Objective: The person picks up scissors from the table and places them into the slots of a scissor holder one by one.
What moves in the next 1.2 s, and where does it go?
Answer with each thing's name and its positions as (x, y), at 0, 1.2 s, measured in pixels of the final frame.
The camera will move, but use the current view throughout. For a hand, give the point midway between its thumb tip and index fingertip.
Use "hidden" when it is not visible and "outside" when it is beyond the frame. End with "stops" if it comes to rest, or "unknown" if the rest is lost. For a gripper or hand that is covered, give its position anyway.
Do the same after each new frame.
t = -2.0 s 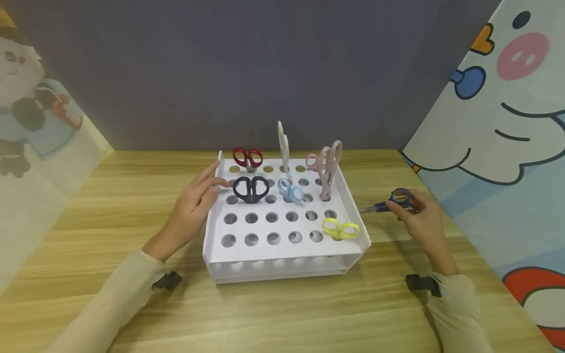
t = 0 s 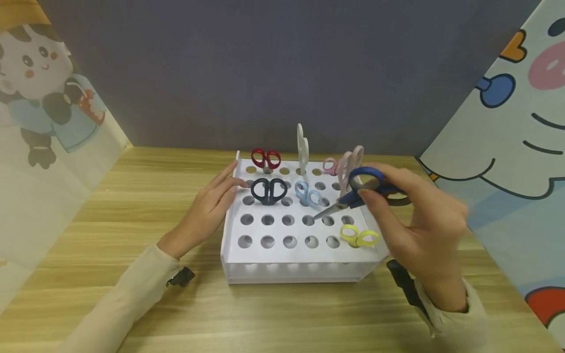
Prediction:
dark blue-handled scissors: (358, 195) (262, 221)
right hand: (374, 180) (259, 226)

